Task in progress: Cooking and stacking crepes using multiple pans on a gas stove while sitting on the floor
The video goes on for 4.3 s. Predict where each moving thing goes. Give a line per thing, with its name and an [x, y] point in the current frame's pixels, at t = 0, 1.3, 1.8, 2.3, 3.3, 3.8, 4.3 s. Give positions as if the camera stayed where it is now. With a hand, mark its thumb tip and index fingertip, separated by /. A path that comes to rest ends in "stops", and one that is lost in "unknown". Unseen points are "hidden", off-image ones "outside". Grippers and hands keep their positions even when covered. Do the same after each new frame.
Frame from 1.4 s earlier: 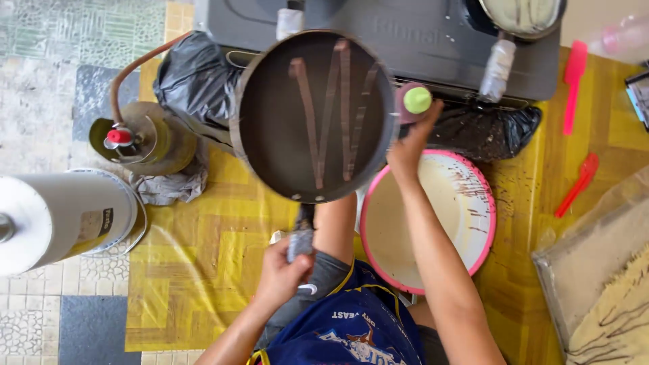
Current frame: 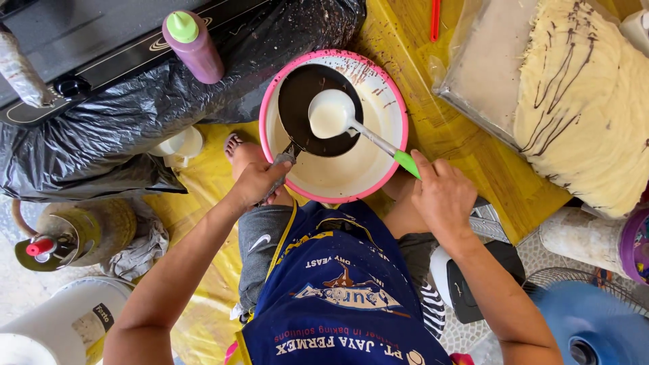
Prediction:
black crepe pan with wrapped handle: [318, 109] [354, 128] [376, 134] [330, 116] [334, 100] [305, 42] outside
black crepe pan with wrapped handle: [20, 66] [20, 66] [20, 66] [20, 66] [20, 66] outside outside
ladle with green handle: [367, 133] [389, 128] [410, 124] [387, 167] [391, 183] stops
chocolate-striped crepe: hidden hidden hidden hidden hidden [307, 42] outside
left hand: [288, 163]/[280, 181] [322, 176]/[311, 194] [324, 200]/[317, 216] [281, 183]/[257, 185] [306, 176]/[295, 183] [254, 147]/[264, 148] [24, 36]/[62, 56]
right hand: [424, 178]/[414, 154] [425, 181]/[431, 157] [437, 181]/[446, 157] [413, 196]/[409, 179] [297, 157]/[292, 145] outside [361, 66]/[321, 44]

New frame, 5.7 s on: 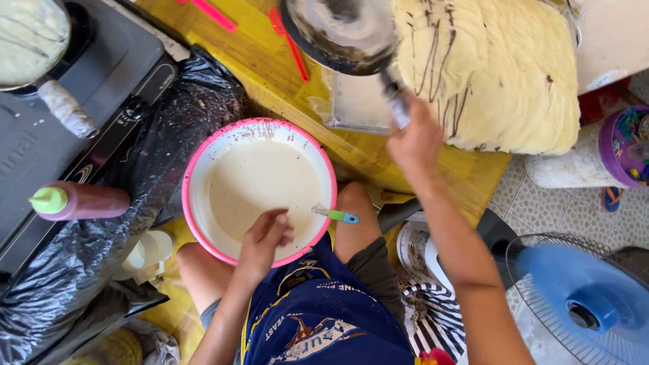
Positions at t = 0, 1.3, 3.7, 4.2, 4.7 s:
black crepe pan with wrapped handle: [338, 25] [287, 174] hidden hidden [142, 177]
squeeze bottle with green cap: [81, 201] [275, 172] hidden hidden hidden
chocolate-striped crepe: hidden hidden [455, 16] [455, 16] [442, 16]
left hand: [282, 221]/[284, 212] [277, 266]/[272, 284] unknown
right hand: [390, 125]/[401, 100] [306, 189]/[300, 155] [515, 18]/[515, 13] [501, 1]/outside [504, 13]/[495, 3]

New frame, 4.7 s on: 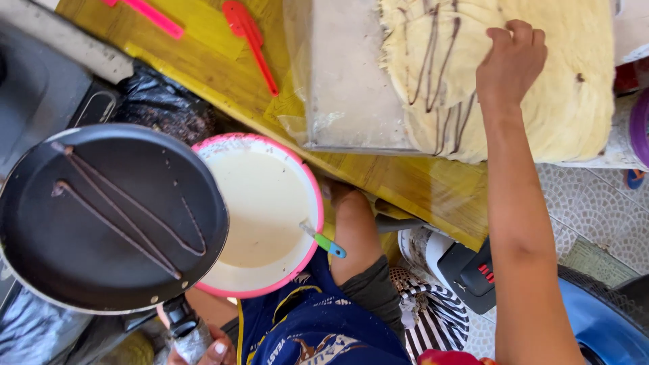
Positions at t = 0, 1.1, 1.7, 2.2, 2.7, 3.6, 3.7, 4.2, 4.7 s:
black crepe pan with wrapped handle: [112, 218] outside [10, 324] [27, 312] [46, 304] [55, 301] [53, 300] [76, 286] [90, 271]
ladle with green handle: [319, 239] [235, 189] [282, 239] [236, 198] [279, 176] [282, 236] [276, 224] [264, 169] [312, 202]
left hand: [219, 343]/[220, 345] outside outside outside outside outside outside outside outside
right hand: [499, 45]/[489, 35] [270, 201]/[262, 187] [341, 241]/[319, 231] [287, 207]/[269, 197] [315, 203]/[309, 183] [330, 247]/[316, 228] [326, 239]/[312, 220] [305, 189]/[294, 174] [340, 220]/[338, 201]

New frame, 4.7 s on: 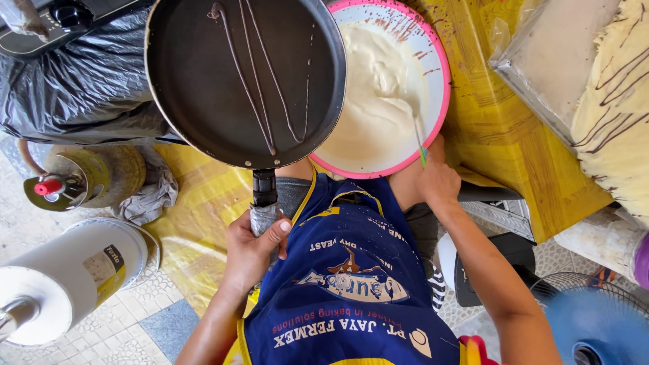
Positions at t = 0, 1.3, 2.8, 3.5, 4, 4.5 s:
black crepe pan with wrapped handle: [245, 69] [352, 94] [398, 106] [401, 106] [370, 102] [361, 85]
ladle with green handle: [418, 137] [430, 141] [443, 113] [459, 104] [401, 148] [392, 138]
left hand: [290, 220]/[285, 224] [309, 156]/[299, 169] [362, 160]/[348, 175] [350, 178]/[341, 191] [305, 165]/[281, 168] [303, 163]/[284, 162]
right hand: [425, 170]/[428, 152] [483, 189]/[488, 165] [469, 172]/[484, 150] [473, 168]/[494, 148] [423, 172]/[427, 162] [409, 156]/[419, 155]

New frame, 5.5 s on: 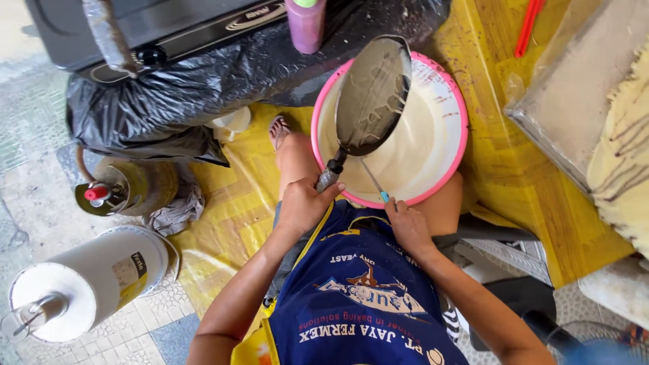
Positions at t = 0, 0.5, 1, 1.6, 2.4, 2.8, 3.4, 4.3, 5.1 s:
black crepe pan with wrapped handle: [373, 95] [373, 100] [376, 98] [376, 101] [379, 101] [377, 103] [374, 103] [371, 103] [377, 120]
ladle with green handle: [374, 180] [399, 159] [414, 119] [378, 175] [400, 152] [398, 139] [393, 154] [413, 154] [434, 183]
chocolate-striped crepe: [373, 95] [374, 100] [378, 98] [378, 101] [381, 101] [381, 102] [378, 103] [373, 102] [379, 119]
left hand: [343, 190]/[324, 195] [341, 189]/[325, 198] [341, 191]/[325, 199] [340, 192]/[326, 200] [339, 194]/[327, 202] [337, 195]/[326, 201] [338, 194]/[327, 206] [337, 194]/[326, 204] [337, 202]/[328, 211]
right hand: [399, 211]/[393, 197] [416, 194]/[411, 177] [422, 155]/[421, 144] [386, 205]/[384, 193] [413, 177]/[408, 165] [408, 161]/[403, 150] [399, 185]/[396, 170] [428, 192]/[426, 178] [442, 197]/[448, 216]

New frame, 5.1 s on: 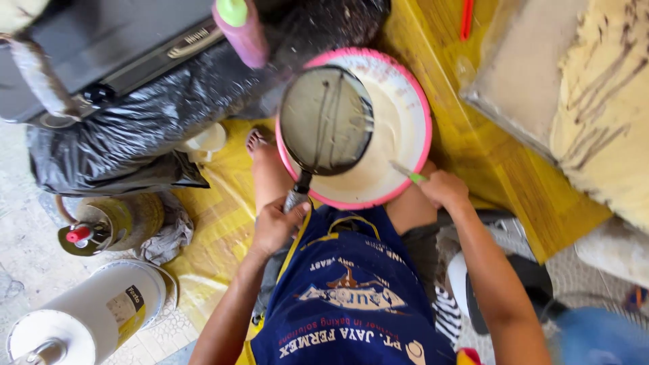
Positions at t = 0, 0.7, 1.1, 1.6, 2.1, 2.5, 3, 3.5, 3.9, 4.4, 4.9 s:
black crepe pan with wrapped handle: [326, 120] [333, 90] outside outside outside outside outside outside outside hidden hidden
black crepe pan with wrapped handle: hidden outside outside outside [534, 76] [492, 124] [626, 136] [624, 72] outside outside outside
chocolate-striped crepe: hidden outside outside outside [546, 64] [515, 120] [550, 96] [585, 70] [614, 50] [580, 39] [599, 35]
chocolate-striped crepe: [326, 120] [328, 89] outside outside hidden hidden hidden hidden outside hidden hidden
left hand: [308, 206]/[300, 217] [318, 176]/[315, 184] [313, 92]/[313, 104] outside [380, 211]/[399, 194] [392, 193]/[403, 183] [382, 218]/[405, 183] [406, 209]/[388, 159] [444, 154]/[418, 109] [535, 49]/[521, 27] [554, 56]/[565, 31]
right hand: [419, 183]/[429, 201] outside outside [490, 102]/[477, 96] [520, 214]/[500, 186] [475, 249]/[465, 221] [552, 217]/[602, 202] [575, 178]/[634, 158] [429, 116]/[418, 130] [593, 51]/[606, 40] [582, 51]/[602, 34]

